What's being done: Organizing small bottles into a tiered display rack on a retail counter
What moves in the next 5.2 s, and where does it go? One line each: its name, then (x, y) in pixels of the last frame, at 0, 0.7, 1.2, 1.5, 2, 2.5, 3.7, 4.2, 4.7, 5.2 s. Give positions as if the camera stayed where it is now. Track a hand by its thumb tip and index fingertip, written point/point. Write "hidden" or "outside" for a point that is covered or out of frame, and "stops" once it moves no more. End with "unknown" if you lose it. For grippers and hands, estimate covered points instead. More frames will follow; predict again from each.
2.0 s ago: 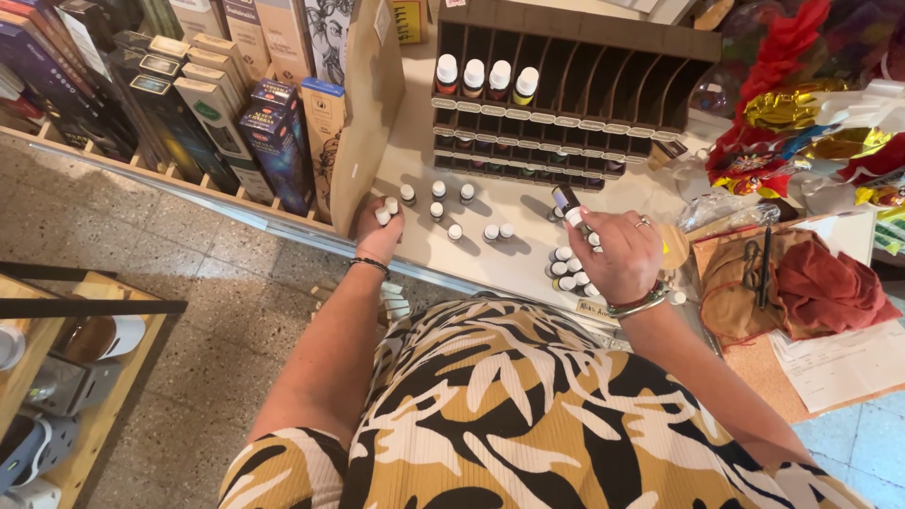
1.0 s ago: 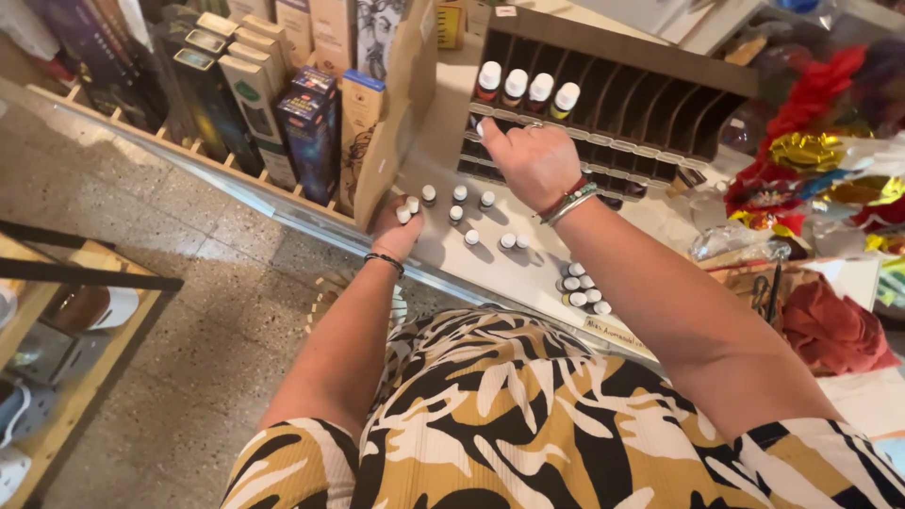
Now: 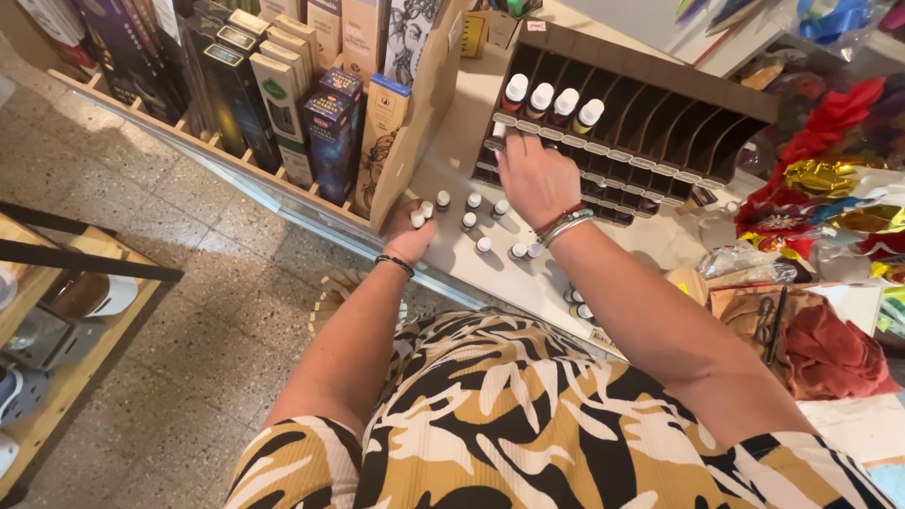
pair of small white-capped bottles: (421, 215) (430, 225) (448, 203) (480, 140) (492, 142) (484, 134) (471, 138) (403, 229) (420, 239) (411, 232)
small bottle with purple label: (499, 131) hidden hidden hidden hidden hidden hidden (503, 110) stops
left hand: (436, 219)/(432, 214) (444, 231)/(439, 219) (465, 213)/(461, 206) (482, 166)/(498, 111) (478, 142)/(496, 109) (468, 152)/(493, 89) (473, 164)/(488, 99) (422, 244)/(422, 234) (439, 250)/(436, 240) (430, 245)/(428, 235)
right hand: (500, 157)/(515, 140) (476, 154)/(486, 111) (473, 141)/(488, 94) (495, 183)/(506, 131) (497, 170)/(508, 134) (501, 173)/(509, 133) (506, 187)/(500, 129) (661, 275)/(667, 264) (609, 250)/(624, 241) (641, 234)/(640, 227)

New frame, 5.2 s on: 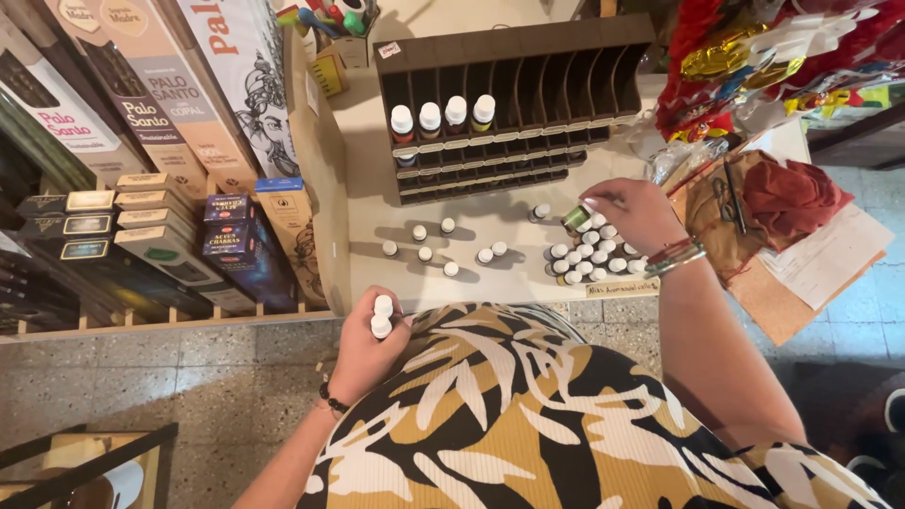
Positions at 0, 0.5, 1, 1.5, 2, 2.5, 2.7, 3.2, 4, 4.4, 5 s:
pair of small white-capped bottles: (382, 317) (386, 312) (428, 309) (427, 316) (404, 304) (392, 309) (386, 312) (384, 314) (391, 309) (387, 313) (384, 313)
small bottle with green label: (578, 215) (563, 234) (459, 302) (463, 311) (497, 257) (507, 190) (505, 186) (505, 185) hidden hidden hidden
small bottle with orange label: hidden hidden (580, 230) (580, 230) (580, 230) hidden hidden hidden (578, 222) (574, 234) (573, 254)
left hand: (407, 319)/(399, 310) (412, 308)/(410, 303) (465, 312)/(460, 292) (470, 331)/(464, 309) (434, 300)/(437, 294) (423, 306)/(426, 300) (417, 309)/(420, 304) (415, 310)/(419, 305) (421, 306)/(424, 301) (417, 309)/(420, 307) (413, 308)/(417, 310)
right hand: (589, 200)/(585, 192) (576, 223)/(566, 212) (461, 290)/(451, 278) (463, 310)/(459, 292) (512, 260)/(511, 243) (506, 204)/(512, 195) (506, 199)/(515, 191) (508, 193)/(516, 183) (577, 226)/(585, 214) (582, 226)/(578, 212) (588, 243)/(582, 233)

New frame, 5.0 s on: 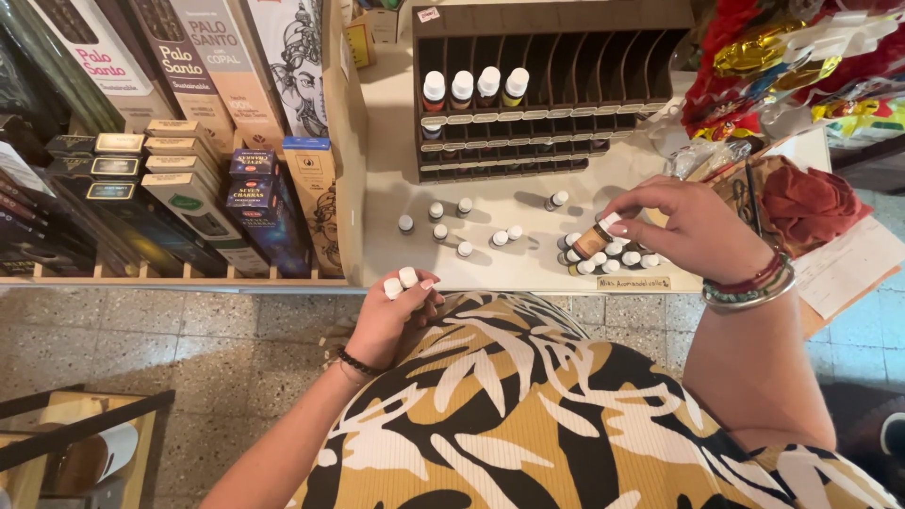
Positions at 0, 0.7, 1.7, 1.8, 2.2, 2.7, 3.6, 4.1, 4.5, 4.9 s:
small bottle with orange label: (595, 238) (546, 206) (459, 61) stops
small bottle with gray-lilac label: hidden hidden hidden hidden (610, 214) (613, 205) (597, 220) (599, 221) (596, 221) (591, 217)
right hand: (613, 226)/(607, 216) (562, 204)/(557, 189) (458, 94)/(459, 70) (470, 88)/(468, 54) (615, 187)/(617, 177) (618, 208)/(617, 199) (619, 217)/(607, 197) (620, 218)/(607, 196) (617, 216)/(604, 203) (606, 214)/(599, 201)

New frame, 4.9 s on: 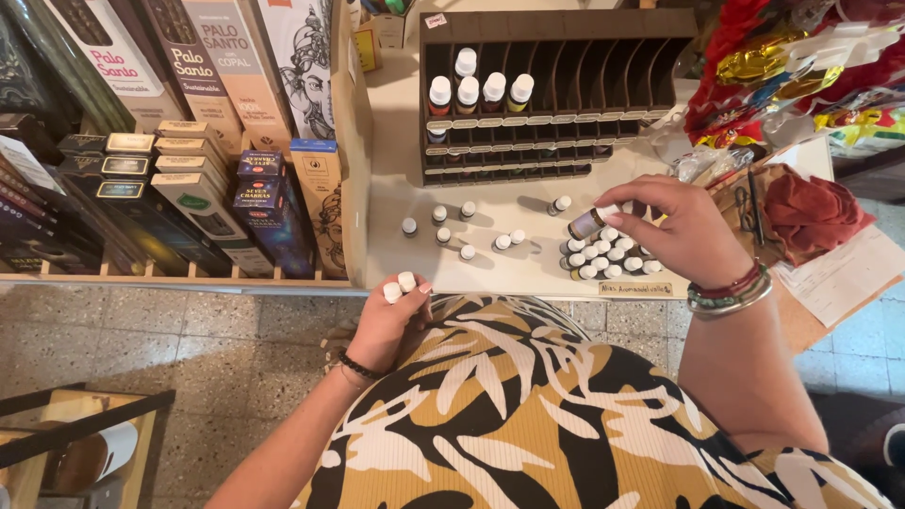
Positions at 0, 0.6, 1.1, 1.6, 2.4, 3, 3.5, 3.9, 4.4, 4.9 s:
small bottle with gray-lilac label: (591, 221) (566, 218) (571, 219) (583, 221) (561, 245) (568, 250) (562, 257) (559, 261) (560, 260) (581, 171)
right hand: (606, 218)/(599, 204) (577, 218)/(581, 155) (578, 214)/(594, 143) (593, 217)/(621, 147) (563, 239)/(563, 193) (573, 242)/(577, 196) (566, 249)/(567, 204) (561, 252)/(563, 208) (561, 253)/(563, 212) (580, 182)/(583, 174)

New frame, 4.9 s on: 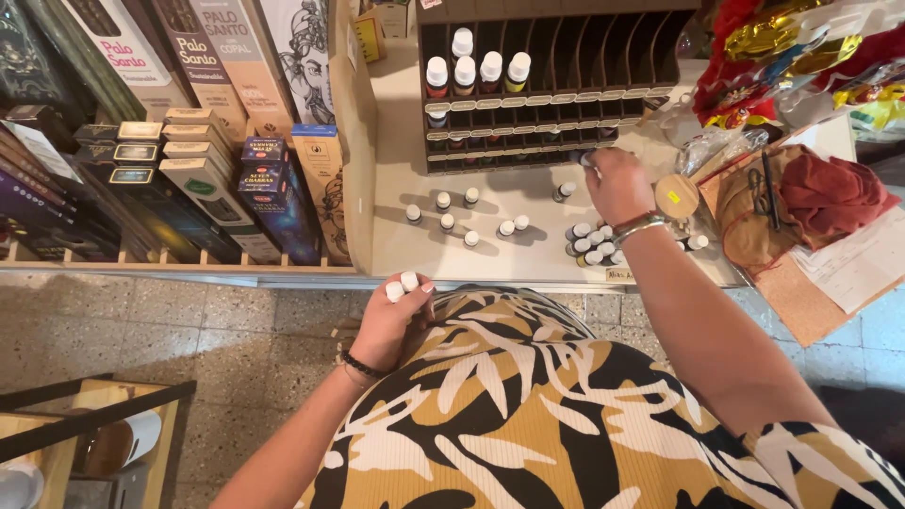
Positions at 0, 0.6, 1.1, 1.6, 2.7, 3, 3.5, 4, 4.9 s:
pair of small white-capped bottles: (402, 287) (397, 288) (397, 270) (408, 250) stops
small bottle with lavender label: hidden hidden (635, 214) (579, 227) (610, 213) (610, 209) (604, 204) (588, 211) (580, 207)
left hand: (430, 285)/(430, 287) (428, 286)/(427, 288) (421, 270)/(418, 269) (425, 250)/(421, 246) stops
right hand: (587, 170)/(590, 163) (584, 162)/(583, 165) (631, 218)/(627, 204) (579, 230)/(581, 223) (621, 212)/(619, 195) (627, 211)/(629, 190) (618, 206)/(620, 189) (599, 212)/(602, 196) (591, 214)/(596, 196)

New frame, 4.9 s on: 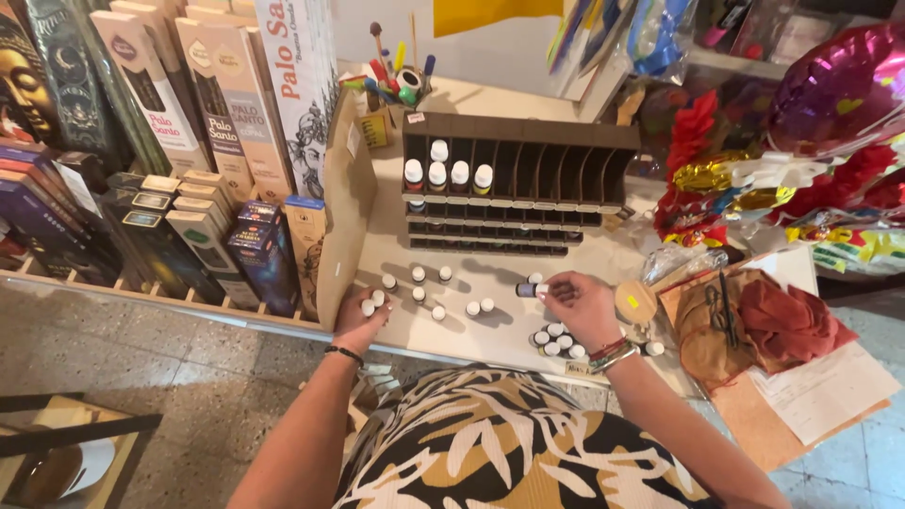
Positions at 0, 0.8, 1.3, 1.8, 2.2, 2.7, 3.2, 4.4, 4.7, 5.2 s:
small bottle with lavender label: (532, 290) (543, 290) (540, 287) (543, 287) (544, 285) (545, 284) (544, 287) (545, 291) (542, 293) (505, 329)
right hand: (541, 297)/(547, 282) (553, 300)/(560, 286) (550, 297)/(558, 284) (554, 298)/(562, 285) (556, 297)/(564, 284) (554, 298)/(564, 286) (549, 302)/(561, 295) (547, 308)/(559, 305) (542, 310)/(555, 307) (515, 345)/(520, 337)

